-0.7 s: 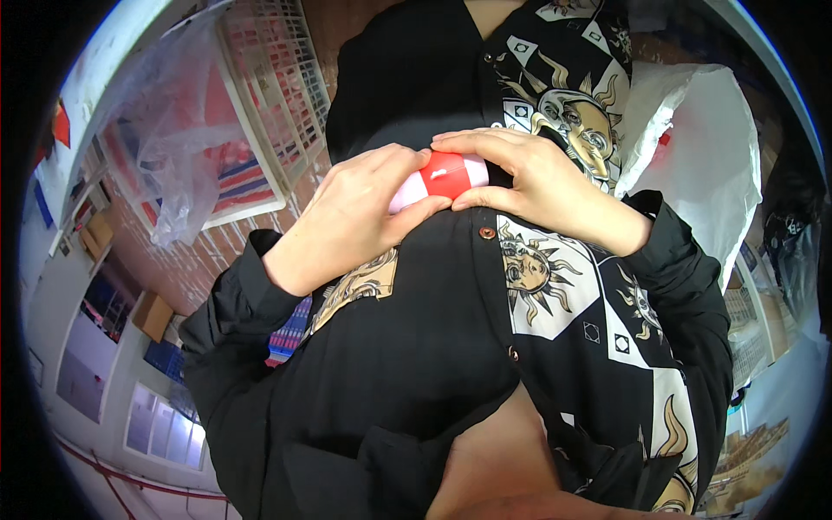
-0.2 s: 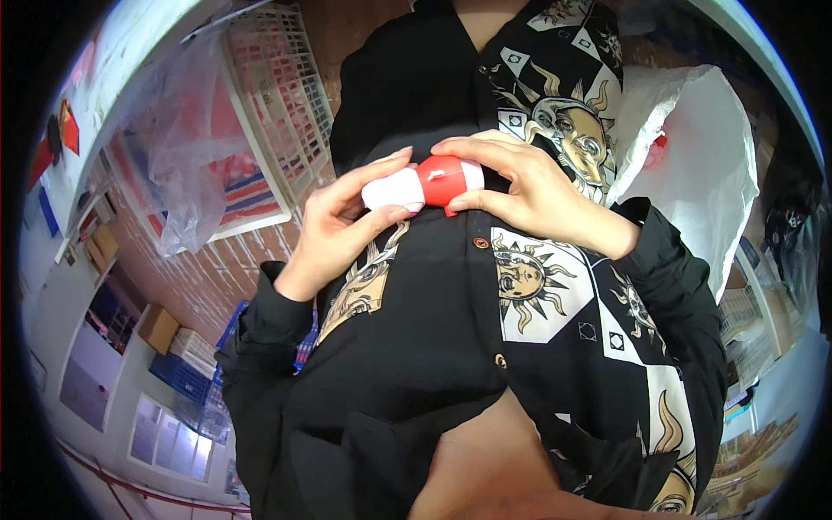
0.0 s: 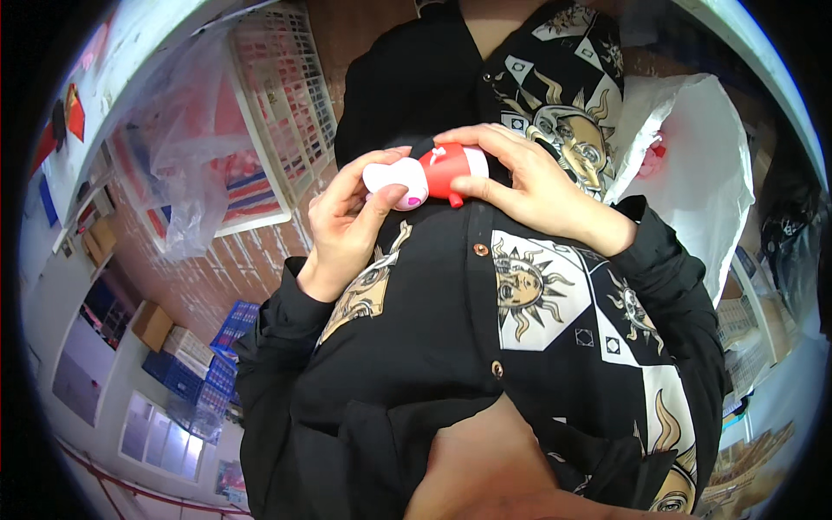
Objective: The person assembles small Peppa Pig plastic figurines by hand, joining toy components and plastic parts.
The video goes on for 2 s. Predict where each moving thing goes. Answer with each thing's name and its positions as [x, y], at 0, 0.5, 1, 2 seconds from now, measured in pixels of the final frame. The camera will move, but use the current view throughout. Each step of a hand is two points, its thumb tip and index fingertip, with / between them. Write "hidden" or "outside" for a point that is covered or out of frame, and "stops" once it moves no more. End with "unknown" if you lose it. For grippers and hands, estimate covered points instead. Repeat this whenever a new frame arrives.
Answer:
pink and red Peppa Pig figurine: [428, 177] [496, 130] [508, 154] [517, 64]
left hand: [403, 190]/[399, 153] [480, 155]/[476, 115] [496, 198]/[490, 148] [433, 21]/[469, 38]
right hand: [458, 183]/[449, 143] [523, 75]/[506, 95] [558, 106]/[520, 118] [558, 63]/[502, 66]

